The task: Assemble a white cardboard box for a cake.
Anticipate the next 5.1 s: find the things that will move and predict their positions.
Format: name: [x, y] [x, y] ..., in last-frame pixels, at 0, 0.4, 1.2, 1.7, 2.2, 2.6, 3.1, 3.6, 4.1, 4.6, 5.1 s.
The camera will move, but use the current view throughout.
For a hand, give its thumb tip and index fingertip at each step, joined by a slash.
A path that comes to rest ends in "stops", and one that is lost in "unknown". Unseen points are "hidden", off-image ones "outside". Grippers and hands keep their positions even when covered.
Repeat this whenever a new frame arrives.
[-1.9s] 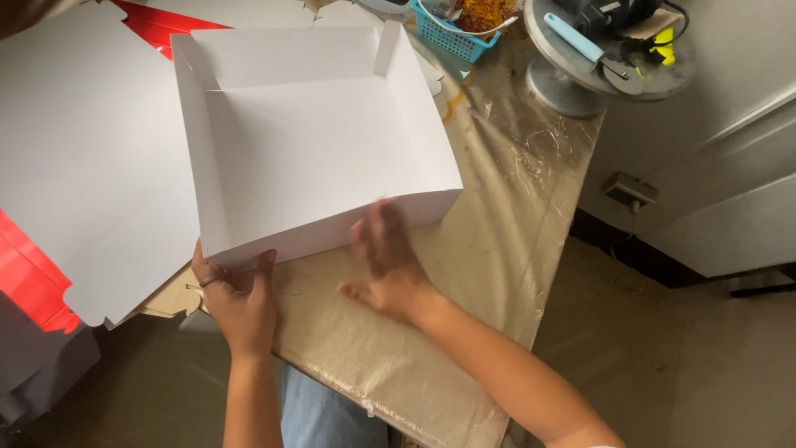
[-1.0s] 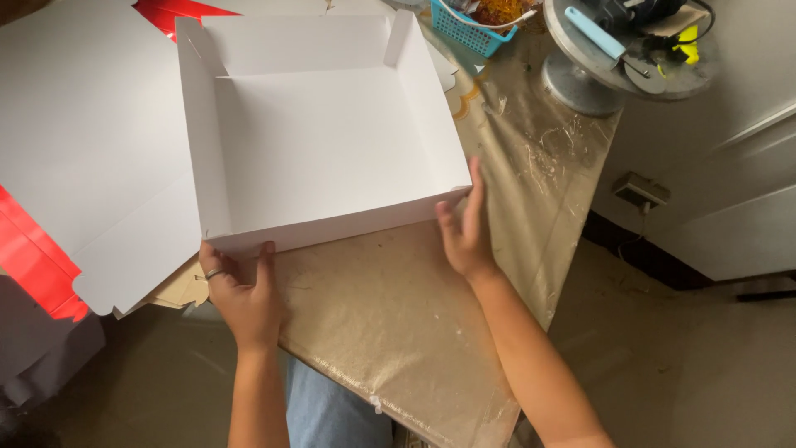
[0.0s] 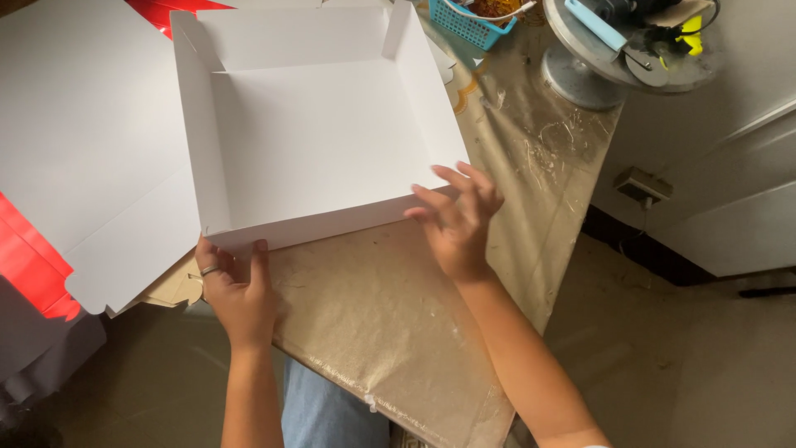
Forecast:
white cardboard cake box: [318, 127] [320, 128] [320, 128] [331, 141] [334, 137] [300, 182] [309, 179] [370, 198] [388, 209] [367, 204] [305, 186]
left hand: [259, 245]/[219, 222] [262, 248]/[221, 223] [257, 244]/[229, 226] [267, 241]/[248, 231] [263, 243]/[230, 226] [127, 324]/[91, 301] [386, 354]/[296, 298] [188, 328]/[170, 281] [227, 339]/[194, 315] [241, 270]/[129, 284] [368, 325]/[357, 296]
right hand: [410, 199]/[422, 188] [422, 194]/[417, 202] [442, 202]/[467, 160] [421, 198]/[465, 168] [424, 217]/[473, 186] [497, 327]/[485, 324] [450, 194]/[444, 183] [377, 369]/[377, 355] [557, 257]/[559, 250] [512, 305]/[510, 275] [417, 367]/[427, 300]

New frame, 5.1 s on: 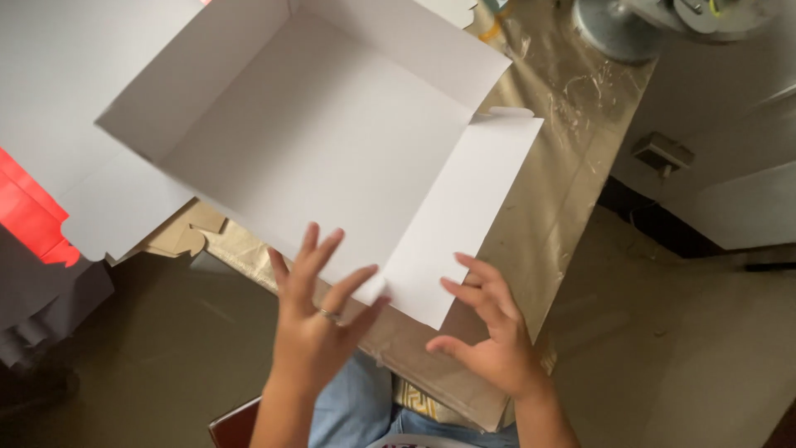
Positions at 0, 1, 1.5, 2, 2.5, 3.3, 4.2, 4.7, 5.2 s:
white cardboard cake box: [323, 149] [324, 143] [322, 142] [319, 141] [319, 143] [316, 134] [320, 139] [321, 130] [324, 128]
left hand: [382, 302]/[373, 273] [342, 292]/[347, 281] [342, 289]/[347, 277] [340, 293]/[340, 284] [340, 295]/[340, 286] [341, 299]/[346, 289] [345, 286]/[345, 276] [341, 280]/[342, 268] [336, 282]/[346, 263]
right hand: [431, 349]/[446, 282] [381, 310]/[380, 297] [375, 307]/[374, 298] [376, 303]/[374, 298] [376, 302]/[374, 296] [364, 286]/[368, 278] [360, 282]/[354, 249] [355, 260]/[350, 235] [367, 258]/[363, 249]

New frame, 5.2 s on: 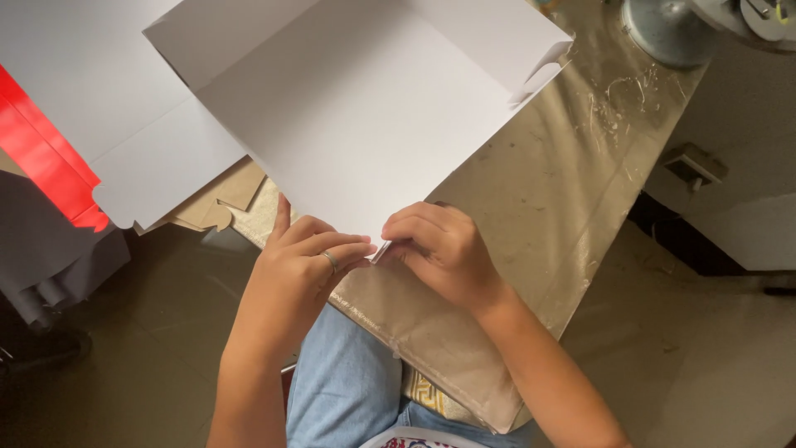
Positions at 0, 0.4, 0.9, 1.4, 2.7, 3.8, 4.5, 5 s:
white cardboard cake box: [361, 105] [362, 104] [305, 104] [312, 125] [392, 156] [426, 115] stops
left hand: [361, 265]/[372, 246] [359, 270]/[374, 248] [366, 275]/[380, 262] [385, 298]/[391, 276] [369, 289]/[350, 229] [392, 287]/[382, 276] [397, 291]/[390, 288] [393, 281]/[376, 287]
right hand: [393, 243]/[391, 233] [395, 245]/[396, 232] [401, 248]/[400, 237] [402, 276]/[407, 268] [488, 283]/[488, 290] [437, 266]/[424, 259] [435, 267]/[425, 264] [440, 270]/[428, 265]

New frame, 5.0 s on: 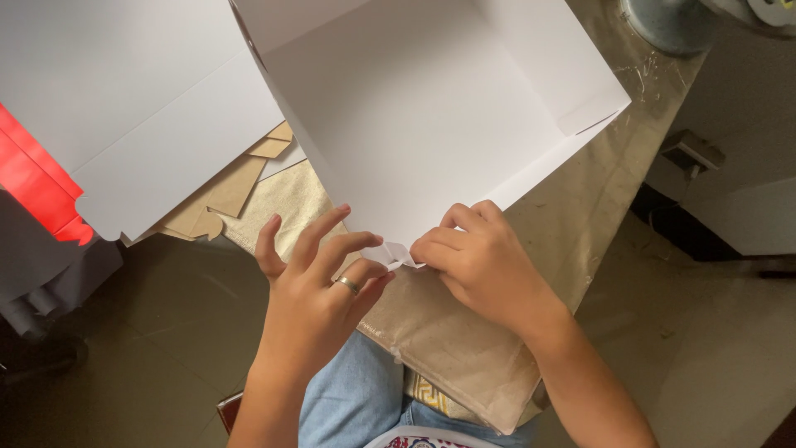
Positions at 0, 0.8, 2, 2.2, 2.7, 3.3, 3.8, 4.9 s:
white cardboard cake box: [415, 102] [417, 102] [413, 102] [411, 103] [407, 106] [388, 107] stops
left hand: [386, 275]/[369, 282] [390, 273]/[382, 274] [379, 279]/[404, 231] [376, 278]/[397, 242] [376, 273]/[378, 245] [380, 273]/[384, 236] [361, 275]/[352, 262] [376, 295]/[372, 280]
right hand: [434, 263]/[421, 258] [424, 257]/[416, 256] [415, 267]/[411, 264] [414, 266]/[410, 263] [431, 253]/[422, 255] [430, 249]/[423, 251] [427, 249]/[422, 251] [422, 262]/[413, 262]

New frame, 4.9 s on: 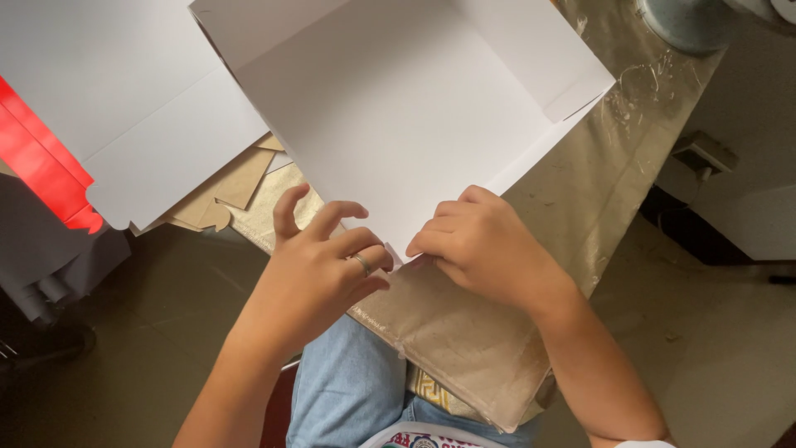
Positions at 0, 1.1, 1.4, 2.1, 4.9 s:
white cardboard cake box: [398, 100] [403, 98] [402, 95] [405, 104] [495, 130]
left hand: [382, 285]/[379, 270] [387, 275]/[379, 264] [390, 263]/[386, 243] [410, 281]/[398, 268] [356, 237]/[296, 159]
right hand: [429, 253]/[420, 253] [418, 252]/[406, 245] [411, 254]/[398, 250] [428, 271]/[421, 269] outside

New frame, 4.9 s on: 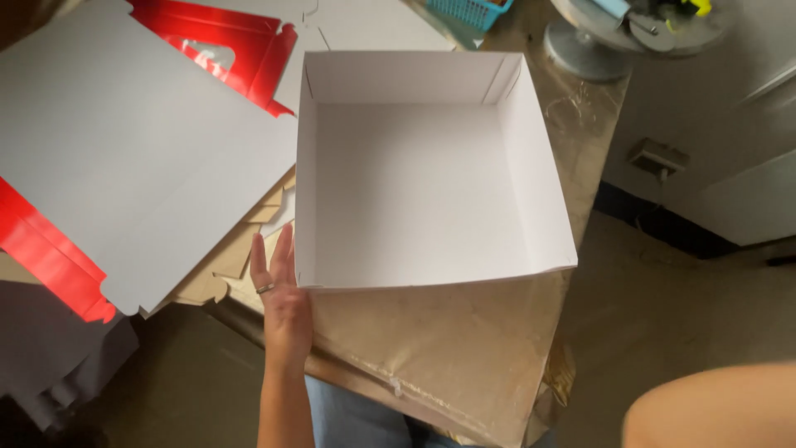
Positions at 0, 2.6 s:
white cardboard cake box: [420, 177] [506, 170]
left hand: [313, 291]/[256, 234] [312, 255]/[334, 191]
right hand: outside/[778, 145] [647, 297]/[673, 263]

